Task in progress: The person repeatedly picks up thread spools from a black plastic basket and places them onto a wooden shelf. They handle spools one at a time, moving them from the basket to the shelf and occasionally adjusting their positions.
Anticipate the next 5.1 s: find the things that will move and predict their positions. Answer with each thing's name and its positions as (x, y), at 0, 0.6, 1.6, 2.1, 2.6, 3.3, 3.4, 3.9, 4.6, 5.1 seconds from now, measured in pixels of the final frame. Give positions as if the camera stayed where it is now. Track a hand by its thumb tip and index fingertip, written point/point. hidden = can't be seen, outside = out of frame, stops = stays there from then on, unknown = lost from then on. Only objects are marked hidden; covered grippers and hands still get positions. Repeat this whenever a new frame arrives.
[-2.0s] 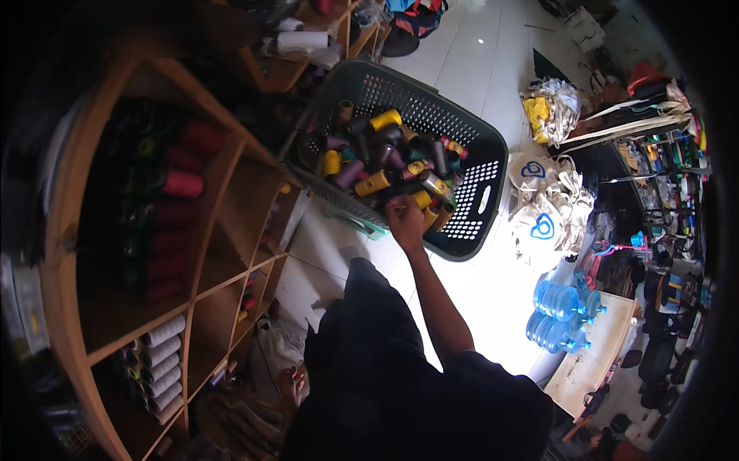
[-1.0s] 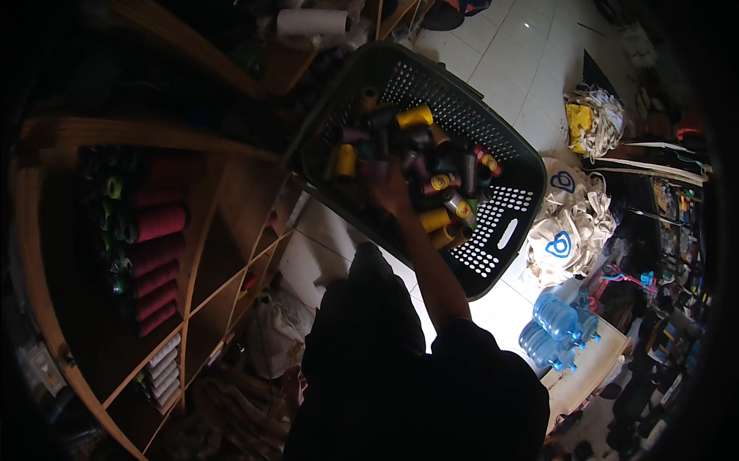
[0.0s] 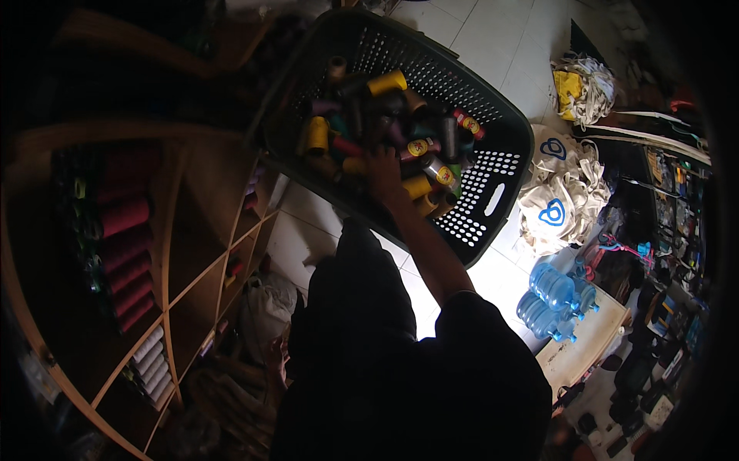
pink thread spool: (346, 146) (346, 146) (297, 235) (254, 276) (254, 282) (256, 281) (258, 278) (260, 275) (260, 276) (258, 281)
lavender thread spool: hidden hidden (390, 196) (390, 196) (390, 196) (390, 196) (385, 190) (343, 152) stops
golden yellow thread spool: (356, 167) (356, 167) (356, 167) (356, 167) (356, 167) (356, 167) (387, 164) (343, 109) stops
grey spool with yellow label: (438, 169) (438, 169) (438, 169) (438, 169) (438, 169) (438, 169) (438, 169) (440, 170) (356, 140) (356, 140)
left hand: (281, 339)/(282, 338) (285, 344)/(286, 343) (319, 254)/(297, 229) (273, 284)/(253, 267) (268, 291)/(253, 276) stops
right hand: (362, 177)/(364, 148) (365, 163)/(364, 140) (309, 255)/(301, 220) (371, 164)/(384, 144) (416, 144)/(437, 135) (397, 185)/(409, 156) (382, 198)/(390, 165) (391, 167)/(419, 134) (376, 177)/(381, 156) (357, 169)/(364, 165)

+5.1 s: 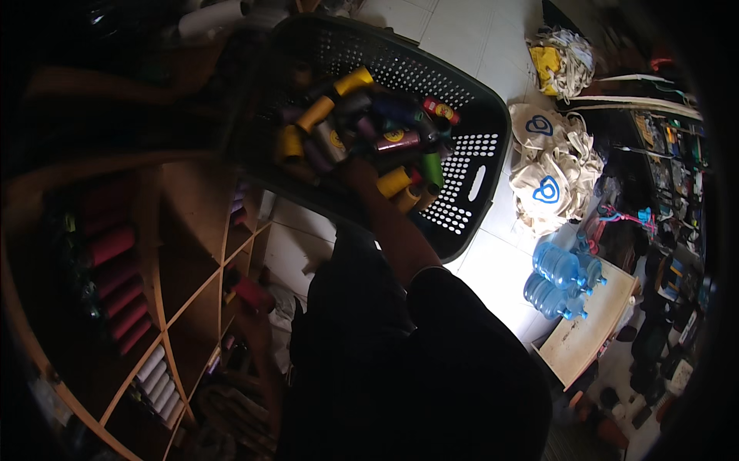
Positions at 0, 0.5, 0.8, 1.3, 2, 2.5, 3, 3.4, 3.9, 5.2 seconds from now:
pink thread spool: (249, 292) (244, 297) (326, 205) hidden hidden hidden hidden hidden hidden hidden
orange thread spool: hidden hidden (403, 165) (410, 191) (215, 385) (188, 434) (172, 430) stops
left hand: (263, 298)/(247, 283) (260, 304)/(242, 288) (337, 224)/(315, 198) (386, 191)/(377, 167) (237, 367)/(216, 365) (197, 418)/(190, 425) (179, 418)/(177, 421) (179, 420)/(177, 423) (181, 414)/(181, 415) (250, 321)/(251, 320)
right hand: (339, 172)/(346, 167) (356, 160)/(364, 153) (421, 147)/(431, 139) (428, 177)/(418, 165) (236, 368)/(217, 354) (196, 421)/(183, 416) (176, 419)/(167, 416) (173, 417)/(167, 414) (203, 432)/(199, 428) (340, 160)/(353, 147)

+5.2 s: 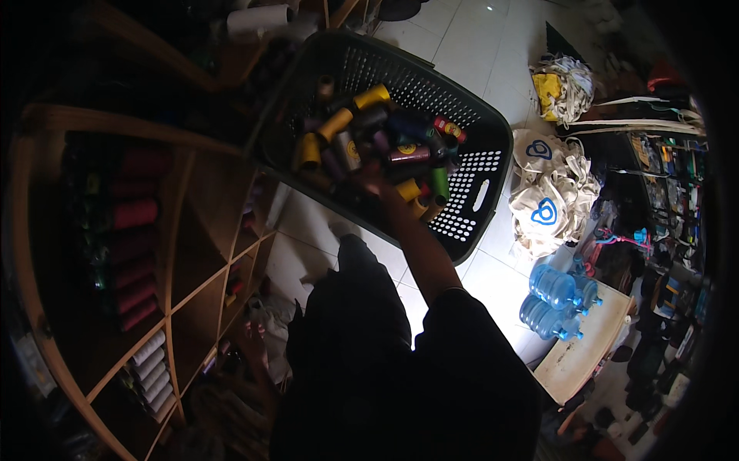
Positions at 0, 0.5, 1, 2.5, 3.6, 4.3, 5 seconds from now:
pink thread spool: hidden (333, 229) (272, 260) (240, 315) (196, 386) (165, 426) (155, 420)
left hand: (252, 321)/(254, 321) (306, 258)/(300, 237) (277, 264)/(261, 246) (243, 317)/(233, 310) (220, 373)/(198, 372) (170, 416)/(167, 421) (163, 413)/(163, 415)
right hand: (353, 171)/(365, 160) (340, 262)/(339, 209) (366, 222)/(369, 204) (328, 165)/(338, 160) (241, 354)/(213, 337) (172, 416)/(161, 412) (161, 408)/(155, 406)

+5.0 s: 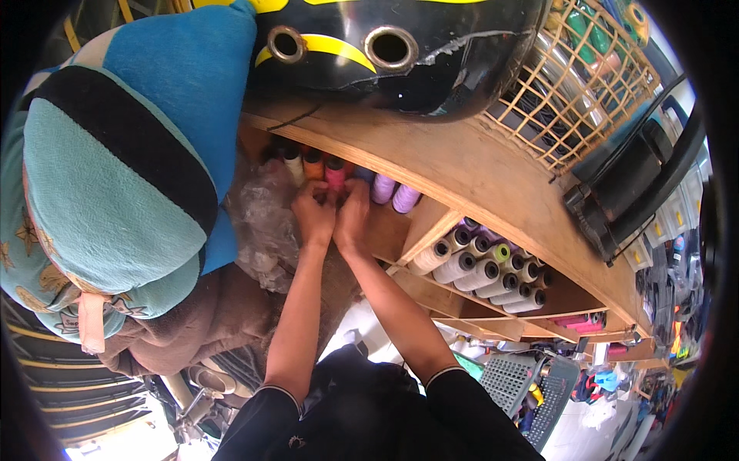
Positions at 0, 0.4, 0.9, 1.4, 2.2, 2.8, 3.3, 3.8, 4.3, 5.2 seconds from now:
lavender thread spool: hidden hidden hidden hidden (522, 413) (522, 379) (424, 340) (373, 254) (360, 190) hidden
left hand: (332, 190)/(326, 187) (381, 272)/(374, 268) (472, 454)/(474, 455) (416, 353)/(417, 348) (389, 349)/(381, 347) (488, 389)/(490, 363) (403, 332)/(389, 307) (359, 249)/(346, 222) (354, 204)/(341, 191) (372, 252)/(373, 257)
right hand: (340, 191)/(348, 185) (359, 270)/(368, 270) (424, 361)/(425, 364) (447, 386)/(447, 382) (505, 419)/(504, 419) (480, 391)/(493, 364) (394, 338)/(406, 307) (357, 252)/(370, 228) (356, 204)/(370, 190) (415, 362)/(418, 362)

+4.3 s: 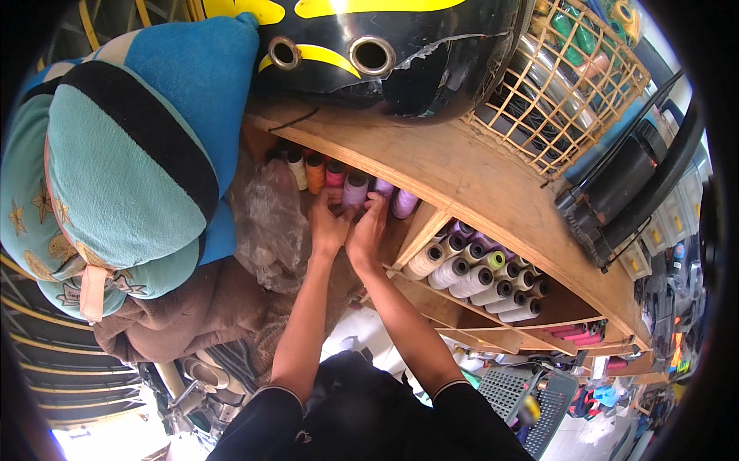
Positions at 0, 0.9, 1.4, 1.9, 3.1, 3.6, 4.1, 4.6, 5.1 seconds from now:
teal thread spool: hidden hidden hidden hidden (503, 458) (544, 421) (513, 376) (471, 349) (434, 325)
maroon spool with yellow label: (509, 438) (509, 438) (509, 438) (502, 435) hidden (509, 460) stops
left hand: (354, 209)/(342, 196) (368, 256)/(369, 261) (395, 360)/(388, 358) (391, 357)/(385, 357) (402, 357)/(394, 355) (519, 398)/(516, 391) (507, 393)/(509, 372) (467, 368)/(464, 346) (431, 350)/(424, 322)
right hand: (355, 209)/(369, 195) (409, 369)/(412, 370) (484, 437)/(486, 440) (495, 439)/(502, 446) outside (538, 443)/(542, 435) (541, 377)/(521, 367) (502, 374)/(501, 368) (453, 349)/(450, 344)

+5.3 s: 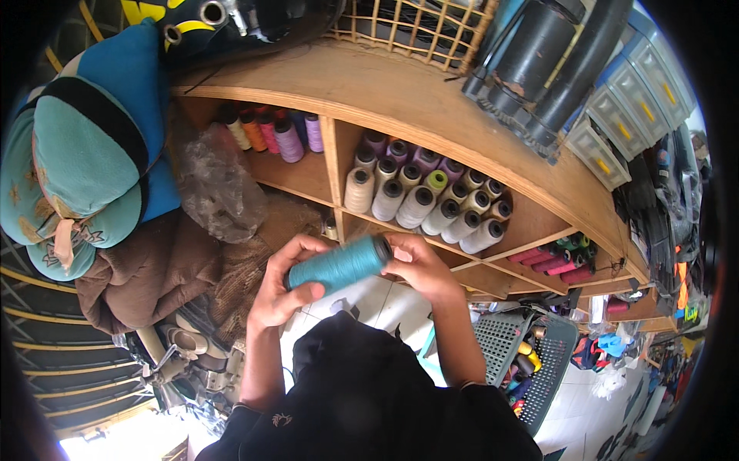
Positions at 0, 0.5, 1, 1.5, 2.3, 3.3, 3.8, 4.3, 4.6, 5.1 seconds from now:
teal thread spool: (338, 265) (291, 249) (302, 180) (313, 150) hidden hidden hidden hidden hidden hidden
mauve thread spool: (513, 373) (513, 373) (513, 373) (513, 373) (513, 373) (513, 373) (508, 369) (503, 365) (495, 360) (519, 376)
left hand: (326, 289)/(327, 250) (304, 267)/(287, 234) (303, 200)/(290, 187) (311, 170)/(302, 160) (298, 167)/(291, 169) (317, 323)/(306, 319) (338, 323)/(327, 319) (327, 350)/(322, 355) (346, 336)/(337, 333) (394, 333)/(393, 330)
right hand: (374, 265)/(372, 263) (319, 245)/(333, 243) (294, 211)/(319, 185) (298, 168)/(325, 152) (285, 199)/(304, 180) (485, 399)/(488, 401) (502, 363)/(510, 368) (499, 363)/(502, 370) (486, 362)/(491, 369) (511, 380)/(513, 372)

